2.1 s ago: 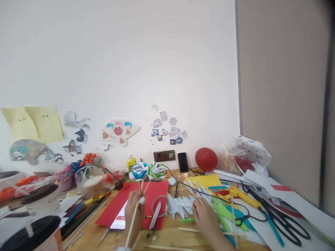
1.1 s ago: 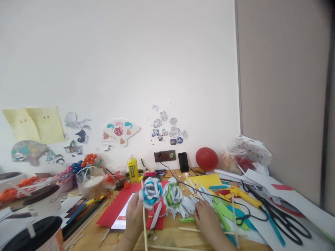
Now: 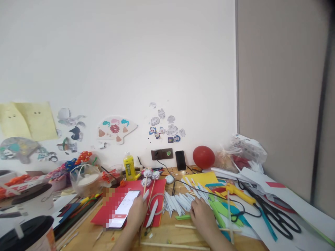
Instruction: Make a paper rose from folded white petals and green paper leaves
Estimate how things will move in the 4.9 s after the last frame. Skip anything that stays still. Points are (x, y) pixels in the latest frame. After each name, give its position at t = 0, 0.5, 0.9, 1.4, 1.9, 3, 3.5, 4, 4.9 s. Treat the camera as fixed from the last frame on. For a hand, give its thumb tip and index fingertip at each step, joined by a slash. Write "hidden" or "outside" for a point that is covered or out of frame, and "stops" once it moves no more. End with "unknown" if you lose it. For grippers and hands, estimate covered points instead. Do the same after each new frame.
stack of folded white and yellow petals: (146, 195) (159, 204) (163, 210) (172, 217) (173, 219) (173, 234) (158, 210) (156, 209) (152, 204)
folded white paper petal: hidden hidden (172, 218) (180, 234) (178, 226) (177, 226) hidden hidden hidden
left hand: (149, 199)/(146, 198) (162, 199)/(167, 206) (169, 207)/(172, 213) (177, 216)/(180, 227) (173, 213)/(181, 223) (176, 215)/(185, 238) (157, 198)/(163, 216) (156, 198)/(161, 210) (160, 200)/(160, 208)
right hand: (194, 209)/(191, 210) (187, 205)/(186, 211) (176, 227)/(177, 231) (179, 215)/(180, 218) (179, 212)/(181, 218) (178, 212)/(176, 208) (200, 202)/(193, 192) (184, 203)/(183, 207) (181, 209)/(177, 209)

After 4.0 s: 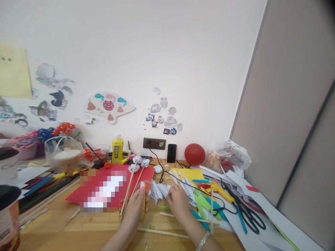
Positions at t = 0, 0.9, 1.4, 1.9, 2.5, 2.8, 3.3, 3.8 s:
stack of folded white and yellow petals: (143, 196) (142, 191) (152, 199) (156, 198) (162, 217) (162, 216) (162, 216) hidden
folded white paper petal: hidden (164, 189) (161, 203) (159, 193) (165, 210) (166, 207) (166, 208) hidden
left hand: (146, 185)/(148, 197) (152, 187)/(149, 195) (154, 192)/(158, 200) (160, 199)/(161, 202) (166, 204)/(167, 222) (167, 204)/(168, 218) (169, 210)/(168, 220) unknown
right hand: (170, 194)/(169, 197) (170, 199)/(165, 198) (164, 204)/(162, 209) (161, 212)/(159, 221) (167, 202)/(159, 203) (170, 195)/(163, 200) (168, 196)/(164, 209) (168, 206)/(166, 203)

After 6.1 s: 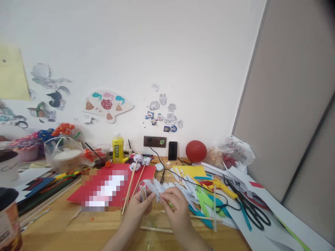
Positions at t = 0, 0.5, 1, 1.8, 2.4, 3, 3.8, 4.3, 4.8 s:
stack of folded white and yellow petals: (143, 193) (144, 194) (143, 191) (139, 191) (144, 194) (140, 191) (150, 198) (154, 200) (146, 193)
folded white paper petal: hidden hidden hidden hidden (148, 221) (150, 241) (168, 206) (167, 211) (159, 197)
small cluster of folded white petals: (154, 189) (156, 190) (154, 190) (148, 190) (154, 190) (147, 190) (158, 193) (159, 192) (154, 188)
left hand: (155, 192)/(154, 195) (157, 192)/(155, 194) (154, 189)/(151, 194) (151, 188)/(149, 193) (155, 191)/(152, 198) (149, 188)/(145, 198) (161, 197)/(159, 202) (168, 201)/(162, 208) (160, 191)/(154, 198)
right hand: (163, 197)/(157, 198) (162, 198)/(155, 195) (166, 195)/(160, 189) (167, 184)/(167, 184) (162, 199)/(156, 194) (148, 238)/(147, 229) (163, 190)/(164, 187) (164, 189)/(163, 193) (159, 200)/(158, 193)

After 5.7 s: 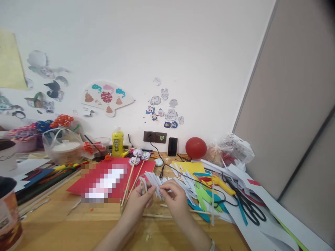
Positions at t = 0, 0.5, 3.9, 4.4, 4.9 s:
stack of folded white and yellow petals: (143, 186) (125, 178) hidden hidden (144, 187)
folded white paper petal: (159, 190) (161, 203) (161, 203) (161, 203) hidden
small cluster of folded white petals: (152, 182) (136, 182) hidden hidden (154, 184)
left hand: (156, 184)/(153, 188) (139, 172)/(135, 177) unknown
right hand: (161, 190)/(157, 192) (168, 196)/(165, 193) (161, 180)/(163, 181) (162, 178)/(162, 180) (164, 197)/(159, 196)

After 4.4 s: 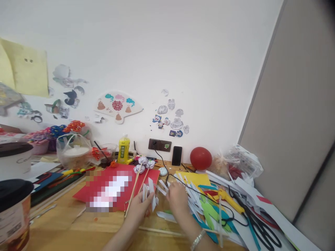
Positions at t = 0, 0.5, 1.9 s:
stack of folded white and yellow petals: hidden (150, 197) (160, 207)
small cluster of folded white petals: hidden (160, 195) (168, 201)
right hand: (167, 189)/(167, 190) (171, 210)/(165, 209) (174, 210)/(171, 215)

